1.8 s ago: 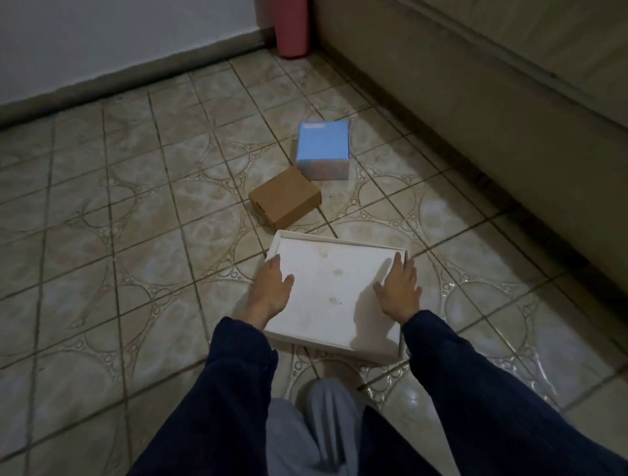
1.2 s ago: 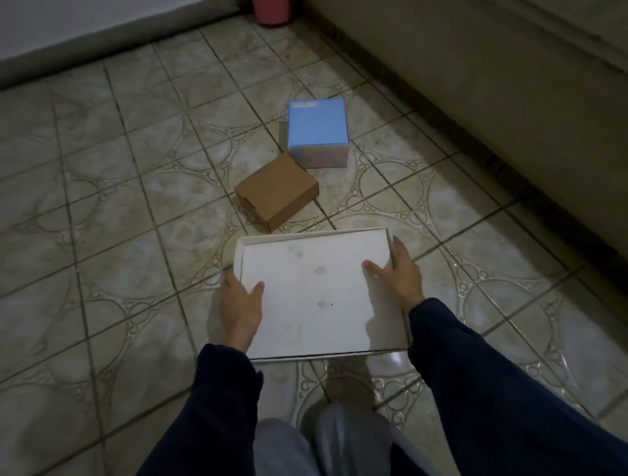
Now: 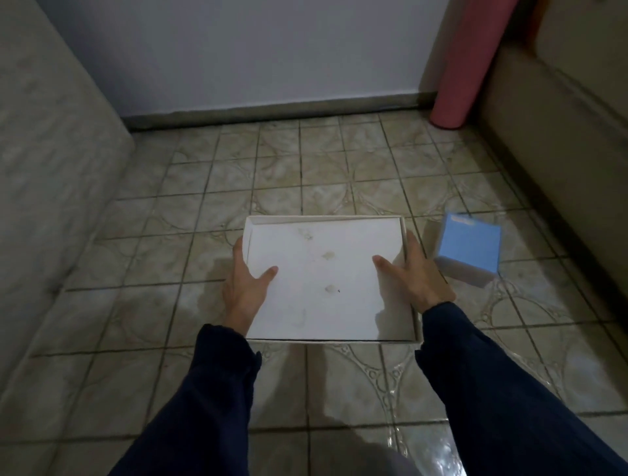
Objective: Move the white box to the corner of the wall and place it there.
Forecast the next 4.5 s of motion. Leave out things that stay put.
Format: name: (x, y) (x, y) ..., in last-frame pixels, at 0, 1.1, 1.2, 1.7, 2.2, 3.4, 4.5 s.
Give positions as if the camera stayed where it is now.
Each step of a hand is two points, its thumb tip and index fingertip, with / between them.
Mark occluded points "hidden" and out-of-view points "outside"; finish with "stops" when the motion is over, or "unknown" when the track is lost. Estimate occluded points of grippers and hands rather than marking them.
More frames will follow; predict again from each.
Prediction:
white box: (330, 278) outside outside outside outside (188, 126) (187, 123)
left hand: (276, 263)/(239, 237) outside outside outside outside (162, 117)/(150, 115) outside
right hand: (376, 257)/(398, 232) outside outside outside outside (199, 110)/(212, 110) outside

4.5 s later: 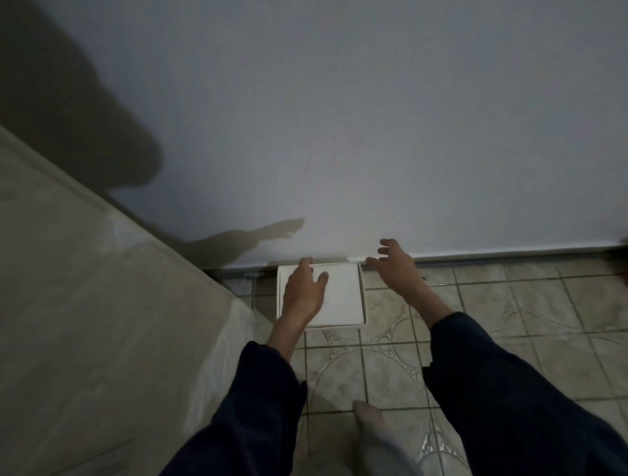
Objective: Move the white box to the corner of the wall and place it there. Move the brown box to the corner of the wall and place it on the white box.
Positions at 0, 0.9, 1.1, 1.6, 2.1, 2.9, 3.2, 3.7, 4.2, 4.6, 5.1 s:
left hand: (326, 272)/(313, 261) outside outside outside outside outside outside outside outside outside unknown
right hand: (366, 258)/(381, 241) outside outside unknown

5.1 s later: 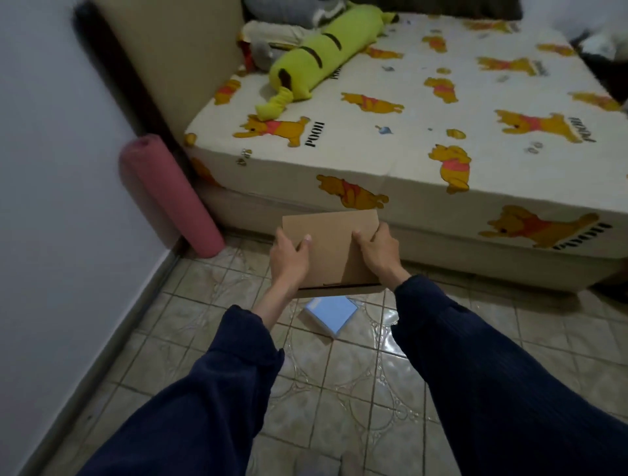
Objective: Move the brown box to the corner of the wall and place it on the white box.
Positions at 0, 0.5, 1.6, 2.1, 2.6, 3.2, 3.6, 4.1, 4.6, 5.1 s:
brown cardboard box: (332, 251) (142, 313) outside outside outside outside outside stops
left hand: (305, 232)/(282, 228) (86, 305)/(73, 303) outside outside outside outside outside outside outside outside
right hand: (357, 227)/(370, 226) (157, 273)/(187, 264) outside outside outside outside outside outside outside outside

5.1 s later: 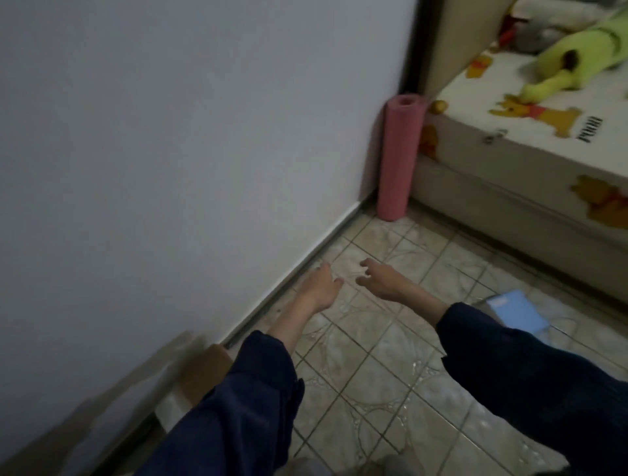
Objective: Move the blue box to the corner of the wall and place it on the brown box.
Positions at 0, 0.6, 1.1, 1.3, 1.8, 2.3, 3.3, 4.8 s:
blue box: (514, 313) (514, 313) (514, 313) (514, 313) (514, 313) (512, 317) (552, 291) (486, 149)
left hand: (343, 274)/(328, 263) (578, 264)/(554, 249) (586, 248)/(567, 240) (567, 255)/(552, 250) (517, 288)/(510, 284) (510, 299)/(504, 292) (546, 270)/(538, 265) (450, 128)/(416, 139)
right hand: (357, 276)/(365, 261) (611, 279)/(618, 272) (619, 263)/(626, 263) (597, 280)/(604, 281) (543, 317)/(553, 321) (529, 322)/(537, 330) (580, 294)/(590, 298) (509, 114)/(504, 117)

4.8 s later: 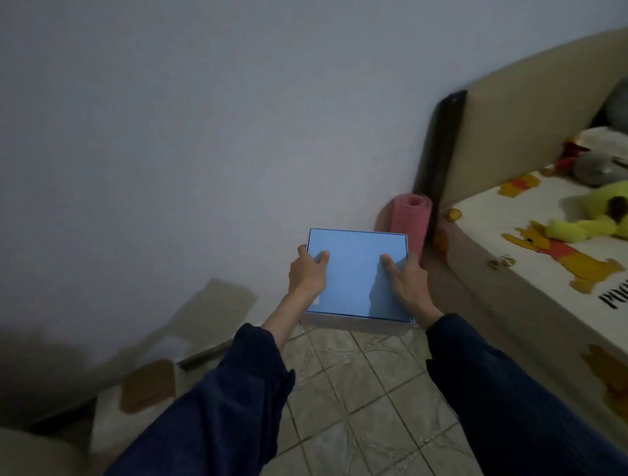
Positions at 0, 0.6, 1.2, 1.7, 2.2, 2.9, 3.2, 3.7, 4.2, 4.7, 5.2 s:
blue box: (357, 279) (139, 316) (0, 346) (52, 339) (117, 373) (144, 376) (149, 371) (151, 371) (151, 371) (151, 371) hidden
left hand: (324, 249)/(307, 247) (82, 302)/(79, 303) outside (3, 340)/(0, 336) (83, 372)/(80, 366) (116, 375)/(113, 372) (120, 369)/(118, 364) (110, 364)/(109, 362) (82, 330)/(86, 325) (86, 269)/(97, 263) (224, 221)/(232, 216)
right hand: (384, 254)/(399, 254) (147, 286)/(181, 277) (5, 310)/(48, 297) (53, 313)/(81, 303) (120, 353)/(138, 344) (146, 358)/(160, 349) (150, 353)/(166, 345) (146, 350)/(161, 337) (101, 326)/(120, 314) (107, 271)/(133, 258) (252, 237)/(273, 228)

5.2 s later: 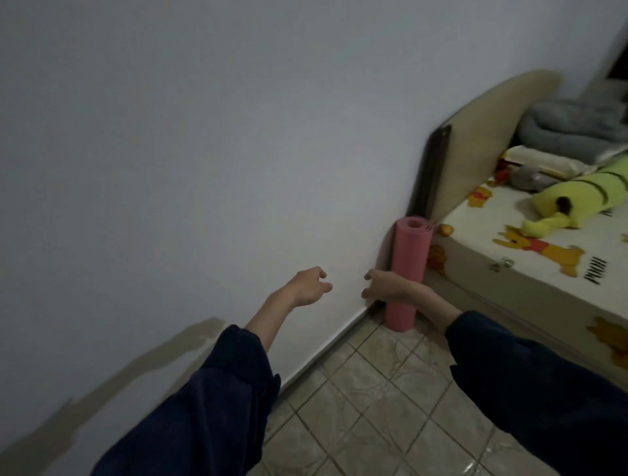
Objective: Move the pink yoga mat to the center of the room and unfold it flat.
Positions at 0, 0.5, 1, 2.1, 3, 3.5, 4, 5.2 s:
pink yoga mat: (408, 273) (408, 273) (408, 273) (405, 263) (420, 277) (411, 254) (397, 240) outside
left hand: (331, 283)/(323, 275) (410, 231)/(401, 228) (412, 199)/(410, 202) (407, 225)/(393, 223) (420, 235)/(413, 231) (415, 213)/(407, 210) (407, 203)/(395, 199) outside
right hand: (360, 295)/(367, 278) (430, 240)/(432, 236) (435, 208)/(434, 211) (418, 222)/(422, 217) (426, 230)/(425, 230) (422, 208)/(420, 207) (412, 195)/(406, 193) outside

